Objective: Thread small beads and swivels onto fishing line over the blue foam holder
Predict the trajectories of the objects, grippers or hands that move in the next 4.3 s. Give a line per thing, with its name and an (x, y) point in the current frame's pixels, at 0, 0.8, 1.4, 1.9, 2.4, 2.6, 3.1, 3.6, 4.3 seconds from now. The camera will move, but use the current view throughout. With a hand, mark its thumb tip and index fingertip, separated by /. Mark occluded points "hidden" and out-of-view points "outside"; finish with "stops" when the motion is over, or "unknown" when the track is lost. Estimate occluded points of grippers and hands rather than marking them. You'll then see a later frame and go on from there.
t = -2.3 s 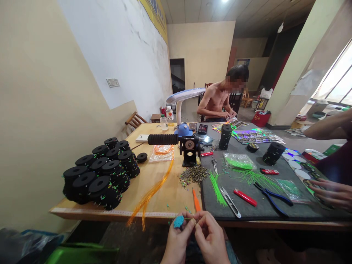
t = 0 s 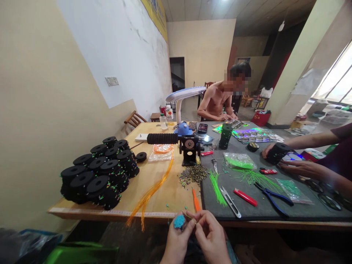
turquoise bead holder: (179, 221) (180, 221) (178, 220) (178, 220) (178, 221) (176, 221) (173, 223) (171, 225) (169, 232)
silver thread snips: (231, 203) (231, 203) (231, 203) (231, 203) (231, 203) (231, 203) (231, 203) (231, 203) (233, 194)
left hand: (195, 220)/(194, 216) (195, 220)/(194, 216) (196, 219)/(194, 219) (196, 219)/(194, 216) (195, 218)/(193, 222) (196, 218)/(192, 216) (193, 222)/(190, 219) (191, 223)/(188, 220) (188, 234)/(186, 226)
right hand: (197, 222)/(200, 231) (197, 222)/(200, 231) (199, 223)/(200, 230) (198, 223)/(200, 231) (199, 222)/(199, 230) (204, 217)/(203, 223) (214, 200)/(212, 204) (213, 198)/(211, 203) (237, 201)/(237, 204)

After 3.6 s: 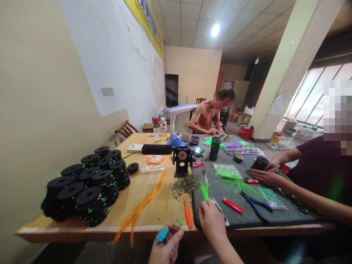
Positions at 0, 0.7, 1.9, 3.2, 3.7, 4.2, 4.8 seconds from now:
turquoise bead holder: (162, 235) (161, 241) (171, 245) (171, 245) (170, 243) (170, 241) (167, 243)
silver thread snips: (221, 213) (221, 203) (193, 246) (193, 247) (207, 226) (222, 201) (227, 210)
left hand: (182, 230)/(179, 230) (180, 239)/(177, 235) (190, 245)/(185, 245) (189, 245)/(185, 243) (189, 245)/(183, 240) stops
right hand: (203, 208)/(200, 212) (224, 209)/(223, 211) (194, 254)/(192, 260) (195, 254)/outside (208, 233)/(206, 236) (223, 201)/(223, 198) (197, 247)/(191, 247)

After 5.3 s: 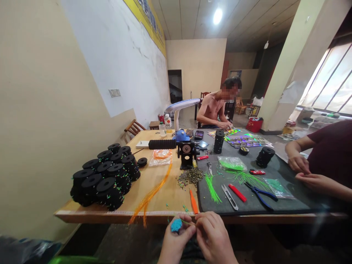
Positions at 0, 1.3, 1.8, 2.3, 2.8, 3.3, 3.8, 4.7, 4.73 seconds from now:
left hand: (195, 227)/(190, 223) (190, 221)/(187, 220) stops
right hand: (201, 227)/(197, 230) (204, 202)/(203, 207) (199, 225)/(197, 230) (197, 226)/(195, 233) (197, 226)/(194, 233) (196, 226)/(194, 232) (196, 226)/(194, 232) (201, 219)/(199, 223) (203, 218)/(201, 221)

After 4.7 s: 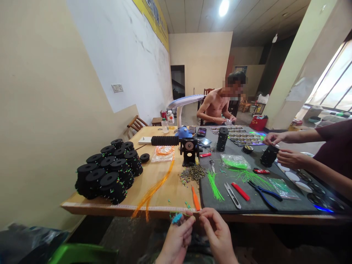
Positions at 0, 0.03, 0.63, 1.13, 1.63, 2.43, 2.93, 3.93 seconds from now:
turquoise bead holder: (177, 218) (177, 218) (175, 219) (175, 216) (174, 208) stops
red lighter: (240, 191) (240, 191) (240, 191) (238, 185) (205, 220) (201, 221) (201, 221) (202, 218)
left hand: (193, 217)/(192, 215) (193, 217)/(191, 215) (190, 217)/(190, 218) (189, 216)/(191, 217) (190, 208)/(190, 207) stops
right hand: (204, 217)/(202, 220) (205, 215)/(203, 218) (213, 199)/(209, 202) (243, 187)/(241, 190) (202, 206)/(197, 220) (201, 202)/(199, 225) (200, 200)/(199, 223) (201, 197)/(199, 222)

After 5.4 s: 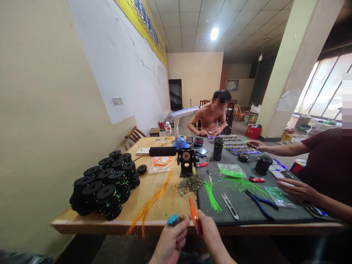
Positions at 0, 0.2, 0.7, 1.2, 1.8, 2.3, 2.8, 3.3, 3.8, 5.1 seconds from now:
turquoise bead holder: (173, 219) (173, 219) (176, 222) (176, 224) (177, 225) (176, 225) (175, 224) (150, 239) (143, 248) (143, 233)
red lighter: (199, 226) (201, 226) (203, 229) (203, 233) (202, 236) (202, 236) (211, 225) (239, 200) stops
left hand: (188, 218)/(189, 219) (187, 219)/(187, 220) (185, 225)/(189, 224) (186, 227)/(188, 226) (190, 227)/(186, 228) (191, 228)/(189, 229) (190, 225)/(189, 225) (168, 236)/(165, 241) (160, 246)/(157, 247) (162, 236)/(158, 240)
right hand: (198, 207)/(198, 234) (200, 207)/(199, 232) (204, 220)/(197, 233) (191, 236)/(191, 233) (193, 233)/(190, 231) (195, 232)/(191, 232) (204, 223)/(204, 219) (240, 201)/(241, 201) (222, 211)/(223, 204) (163, 229)/(153, 226)

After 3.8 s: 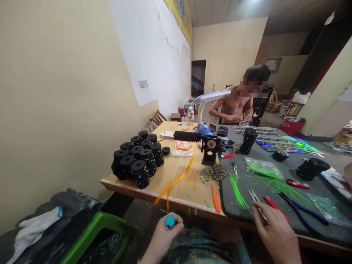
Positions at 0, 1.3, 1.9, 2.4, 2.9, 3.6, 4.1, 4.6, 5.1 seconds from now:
turquoise bead holder: (169, 221) (171, 210) (191, 196) (199, 194) (201, 196) (193, 189) (188, 190) stops
left hand: (185, 224)/(181, 224) (188, 218)/(184, 219) (205, 203)/(203, 201) (211, 201)/(208, 199) (213, 202)/(210, 200) (207, 194)/(204, 195) (201, 192)/(199, 187) stops
right hand: (254, 210)/(254, 204) (189, 211)/(179, 205) (211, 186)/(210, 193) (215, 184)/(213, 191) (217, 184)/(214, 190) (216, 186)/(217, 195) (204, 197)/(203, 205) (200, 196)/(200, 205) (200, 196)/(200, 205)

